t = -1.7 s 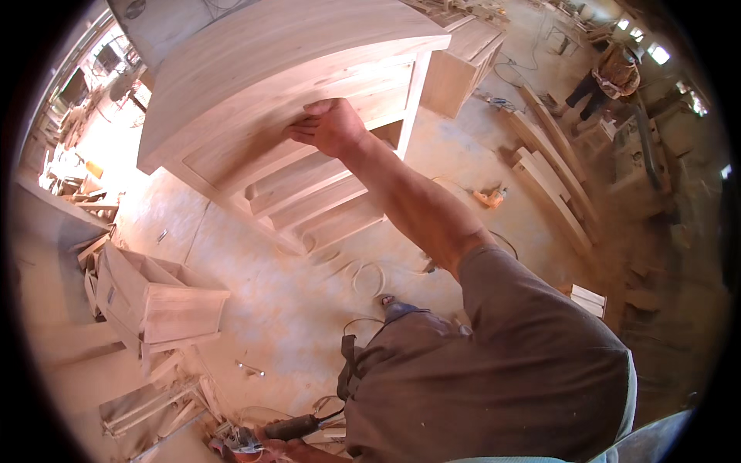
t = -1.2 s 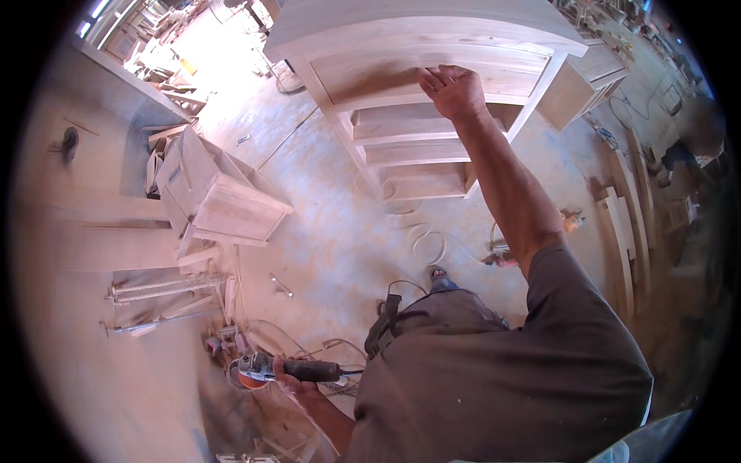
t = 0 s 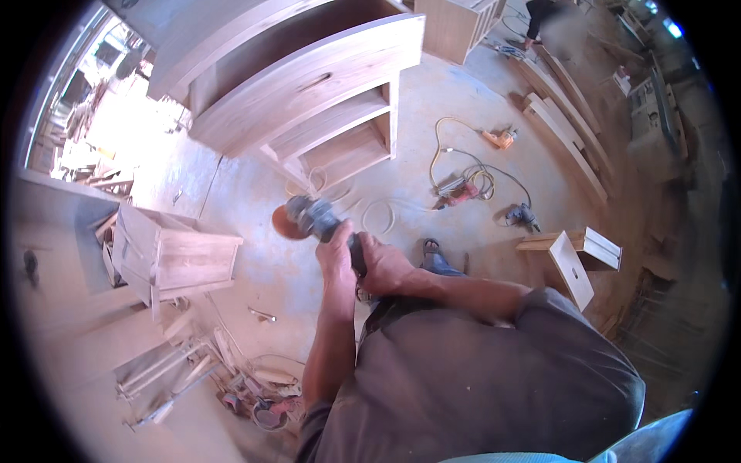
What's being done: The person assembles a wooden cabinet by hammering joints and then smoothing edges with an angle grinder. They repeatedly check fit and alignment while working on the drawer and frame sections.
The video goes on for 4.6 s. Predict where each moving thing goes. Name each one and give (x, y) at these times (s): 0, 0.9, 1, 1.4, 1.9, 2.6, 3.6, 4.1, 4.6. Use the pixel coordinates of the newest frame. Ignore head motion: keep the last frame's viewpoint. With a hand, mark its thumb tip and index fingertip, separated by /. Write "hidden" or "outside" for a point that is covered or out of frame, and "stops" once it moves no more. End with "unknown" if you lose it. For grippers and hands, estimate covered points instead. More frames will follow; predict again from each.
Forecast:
angle grinder with sanding disc: (328, 228) (431, 130) (431, 126) (424, 118) (409, 126) (319, 164) (293, 174) (369, 139) (438, 115)
left hand: (344, 223)/(345, 227) (443, 135)/(441, 141) (443, 133)/(441, 138) (438, 125)/(436, 128) (423, 133)/(423, 137) (338, 169)/(338, 172) (310, 176)/(313, 178) (385, 146)/(385, 150) (450, 127)/(449, 132)
right hand: (360, 280)/(361, 243) (438, 166)/(433, 163) (435, 165)/(433, 160) (427, 160)/(424, 155) (410, 168)/(409, 160) (325, 209)/(325, 202) (302, 218)/(302, 208) (372, 183)/(373, 175) (438, 158)/(434, 152)

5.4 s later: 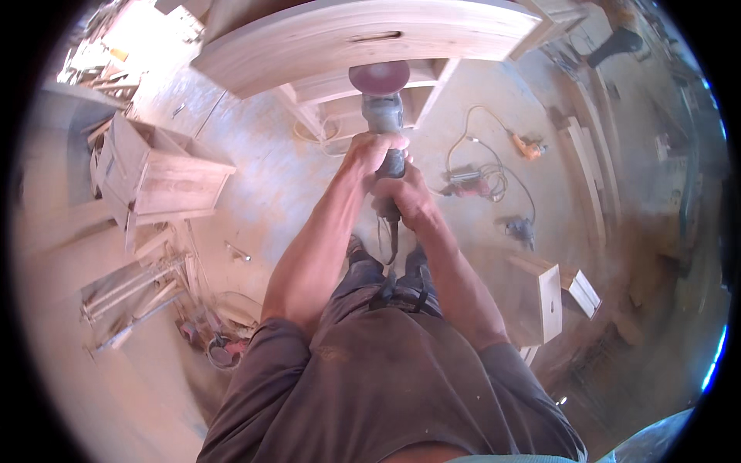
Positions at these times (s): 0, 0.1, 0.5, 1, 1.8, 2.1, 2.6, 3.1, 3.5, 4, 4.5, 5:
angle grinder with sanding disc: (386, 127) (367, 132) (257, 168) (247, 247) (303, 292) (306, 297) (331, 308) (341, 300) (340, 288) (333, 292) (306, 320) (257, 332)
wooden drawer with slot handle: (373, 35) (373, 35) (373, 35) (362, 29) outside stops
left hand: (404, 143)/(401, 144) (386, 146)/(385, 147) (275, 167)/(280, 169) (248, 240)/(255, 239) (304, 285)/(312, 282) (308, 291)/(317, 290) (323, 302)/(330, 296) (332, 289)/(339, 284) (336, 283)/(341, 276) (332, 288)/(337, 280) (300, 313)/(306, 310) (255, 327)/(260, 325)
right hand: (379, 187)/(376, 175) (361, 191)/(359, 179) (267, 221)/(268, 208) (393, 42)/(386, 42) outside (429, 104)/(429, 109) (440, 212)/(440, 206) (451, 209)/(454, 204) (448, 180)/(449, 172) (435, 109)/(439, 100) outside outside

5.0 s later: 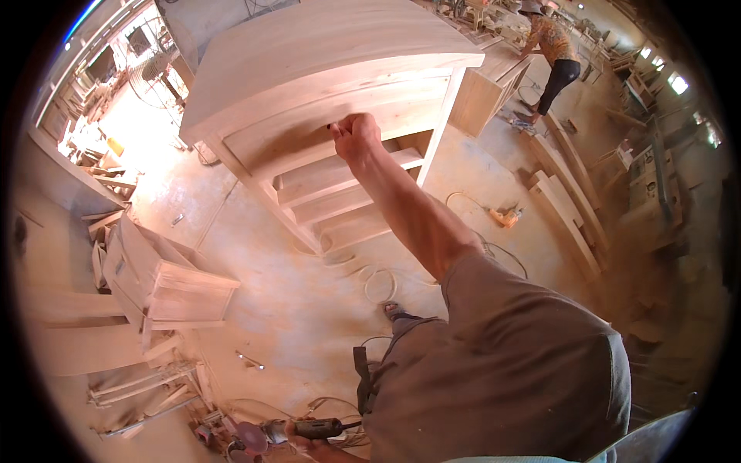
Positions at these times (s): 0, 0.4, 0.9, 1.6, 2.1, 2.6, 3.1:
angle grinder with sanding disc: (292, 429) (288, 431) (299, 425) (288, 408) (263, 384) (272, 379) (288, 357)
wooden drawer with slot handle: (338, 123) (352, 137) (347, 115) (338, 123) stops
left hand: (289, 425)/(293, 423) (283, 425)/(287, 423) (290, 419)/(295, 417) (275, 402)/(291, 398) (250, 386)/(268, 374) (262, 376)/(286, 369) (282, 350)/(301, 349)
right hand: (339, 123)/(341, 129) (341, 149)/(345, 158) (338, 116)/(337, 115) (332, 410)/(330, 402) (307, 408)/(310, 402) (312, 410)/(313, 401) (329, 388)/(329, 380)

